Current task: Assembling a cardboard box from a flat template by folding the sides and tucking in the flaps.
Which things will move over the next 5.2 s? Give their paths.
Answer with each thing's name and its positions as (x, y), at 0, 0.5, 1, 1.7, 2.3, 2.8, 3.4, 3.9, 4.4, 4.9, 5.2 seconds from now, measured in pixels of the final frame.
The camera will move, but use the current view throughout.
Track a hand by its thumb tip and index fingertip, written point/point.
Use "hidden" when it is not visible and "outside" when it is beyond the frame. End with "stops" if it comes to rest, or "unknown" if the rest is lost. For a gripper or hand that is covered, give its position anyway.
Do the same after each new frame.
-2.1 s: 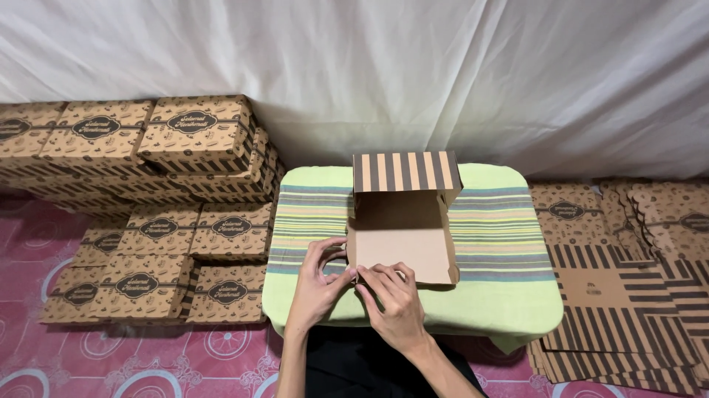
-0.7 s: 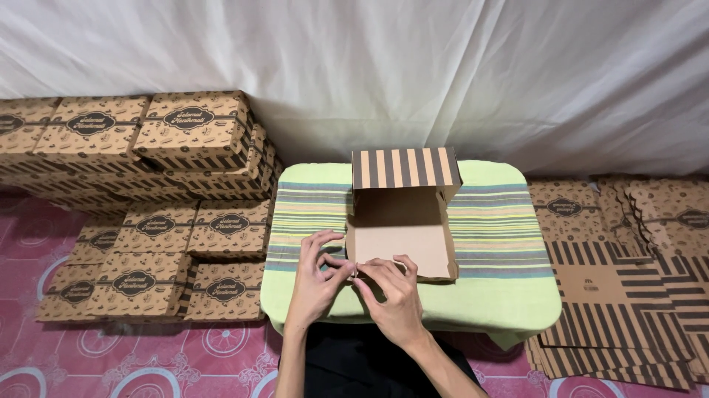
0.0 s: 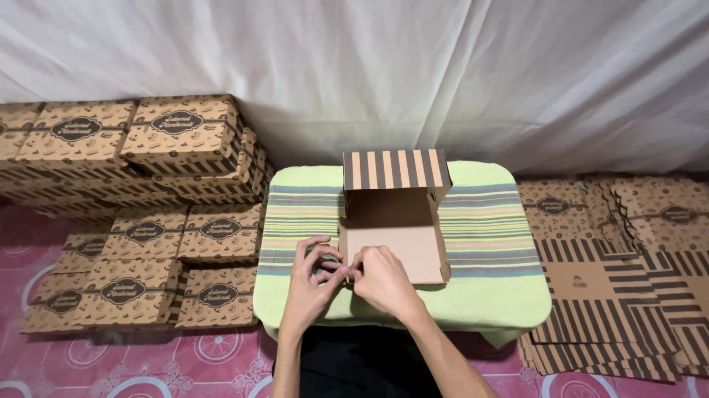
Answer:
brown printed cardboard box with striped sides: (394, 218) (393, 218) (394, 216) (393, 217) (388, 218) (384, 221) (383, 220) (382, 218) stops
left hand: (349, 270)/(342, 260) (350, 273)/(344, 276) (349, 277)/(343, 278) (350, 276)/(344, 254) (343, 278)/(350, 261) (347, 270)/(345, 261) (438, 281)/(432, 272) (431, 280)/(428, 267) (421, 281)/(420, 266) stops
right hand: (359, 276)/(358, 278) (355, 273)/(357, 279) (357, 274)/(358, 280) (355, 272)/(357, 275) (430, 269)/(427, 260) (437, 268)/(429, 251) (443, 269)/(432, 269) (433, 279)/(432, 269) (429, 281)/(426, 271) stops

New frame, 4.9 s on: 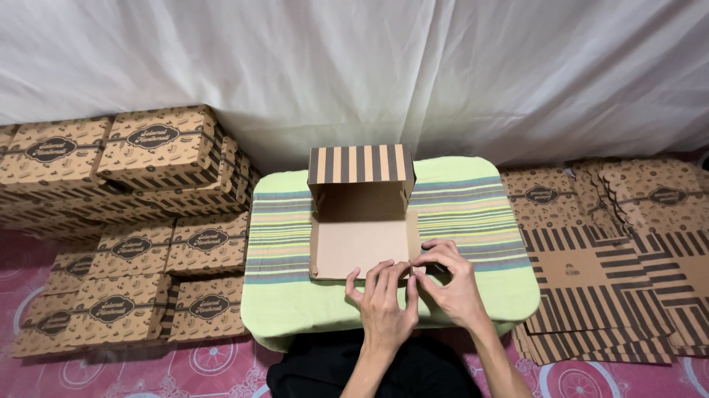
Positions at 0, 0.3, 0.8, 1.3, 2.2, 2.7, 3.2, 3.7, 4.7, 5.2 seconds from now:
brown printed cardboard box with striped sides: (363, 213) (362, 215) (362, 214) (362, 214) (362, 213) (362, 213) (361, 213) (360, 213) (371, 218) (391, 196)
left hand: (411, 280)/(408, 263) (410, 281)/(409, 265) (412, 279)/(392, 256) (408, 279)/(394, 259) (408, 283)/(403, 258) (398, 268)/(402, 246) (403, 268)/(401, 239) (394, 269)/(405, 244) (330, 284)/(312, 230) (403, 270)/(405, 268)
right hand: (415, 279)/(412, 267) (414, 277)/(413, 268) (414, 276)/(413, 268) (412, 276)/(412, 269) (413, 277)/(411, 267) (412, 278)/(412, 268) (406, 275)/(406, 266) (409, 274)/(408, 266) (423, 270)/(426, 267) (423, 281)/(421, 247)

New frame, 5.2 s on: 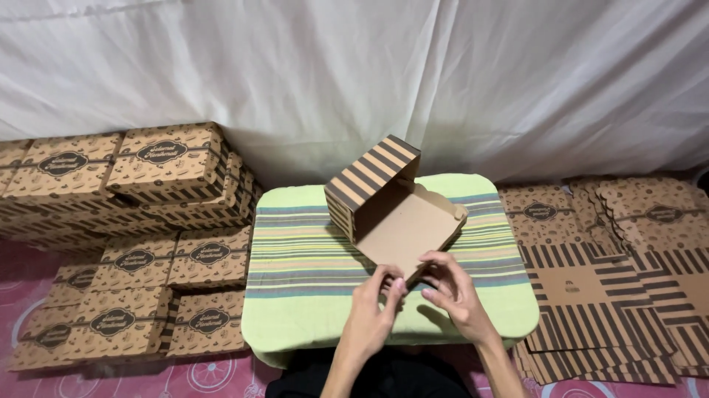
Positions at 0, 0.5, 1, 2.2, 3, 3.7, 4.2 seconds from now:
brown printed cardboard box with striped sides: (391, 210) (412, 208) (386, 194) (376, 219) (379, 235) stops
left hand: (403, 282)/(405, 281) (311, 246)/(306, 231) (324, 247)/(311, 232) (346, 276)/(323, 234) (339, 277)/(322, 229) (343, 279)/(334, 242) (345, 281)/(334, 248)
right hand: (423, 294)/(420, 260) (460, 265)/(490, 240) (467, 196)/(468, 167) (420, 161)/(403, 147) (428, 273)/(422, 233) (422, 265)/(423, 243) (407, 231)/(421, 195)

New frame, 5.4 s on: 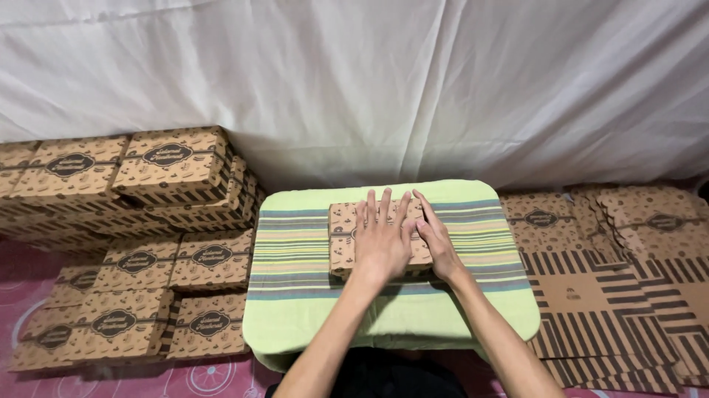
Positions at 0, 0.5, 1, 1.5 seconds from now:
left hand: (412, 222)/(407, 197) (345, 202)/(350, 210) (340, 206)/(345, 194) (368, 262)/(340, 241)

